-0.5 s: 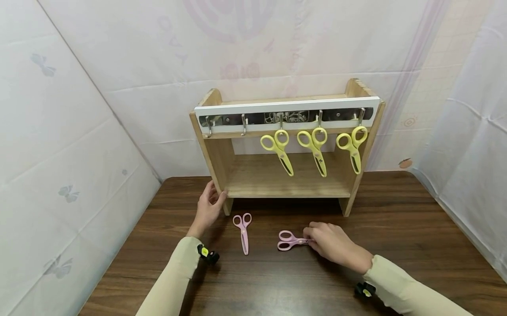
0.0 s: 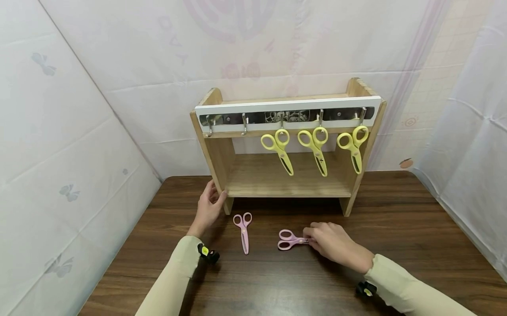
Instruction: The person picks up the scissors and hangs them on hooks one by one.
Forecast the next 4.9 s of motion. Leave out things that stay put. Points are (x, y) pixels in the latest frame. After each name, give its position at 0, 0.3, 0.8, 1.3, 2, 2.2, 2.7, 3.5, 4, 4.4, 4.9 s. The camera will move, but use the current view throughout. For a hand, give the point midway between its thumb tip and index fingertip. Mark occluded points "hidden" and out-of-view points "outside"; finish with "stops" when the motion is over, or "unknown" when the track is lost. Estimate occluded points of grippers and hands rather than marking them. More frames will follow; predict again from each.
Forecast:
pink scissors: (298, 240) (296, 236) (281, 211) (261, 175) (255, 155) (254, 153) (251, 155) stops
right hand: (304, 243) (304, 237) (287, 208) (267, 181) (258, 169) (256, 167) (252, 168) (251, 169) (248, 168) stops

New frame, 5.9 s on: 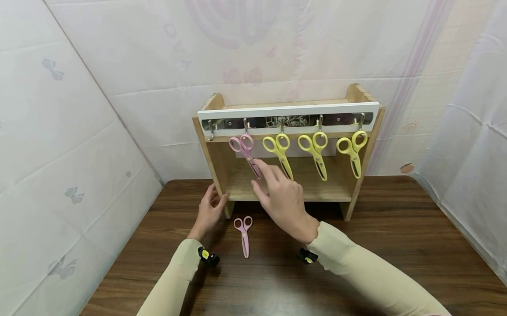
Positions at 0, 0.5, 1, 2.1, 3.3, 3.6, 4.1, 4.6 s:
pink scissors: (244, 235) (244, 235) (244, 235) (244, 234) (258, 253) (257, 253) (256, 249) (255, 249)
right hand: (247, 172) (230, 209) (228, 235) (236, 252) (261, 252) (260, 252) (257, 247) (258, 247)

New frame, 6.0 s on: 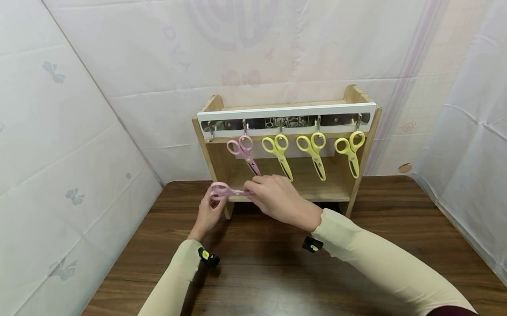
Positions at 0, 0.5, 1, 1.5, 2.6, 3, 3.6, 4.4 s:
pink scissors: (234, 192) (223, 164) (222, 157) (223, 161) (217, 158) stops
right hand: (240, 195) (229, 173) (224, 169) (226, 171) (220, 176) stops

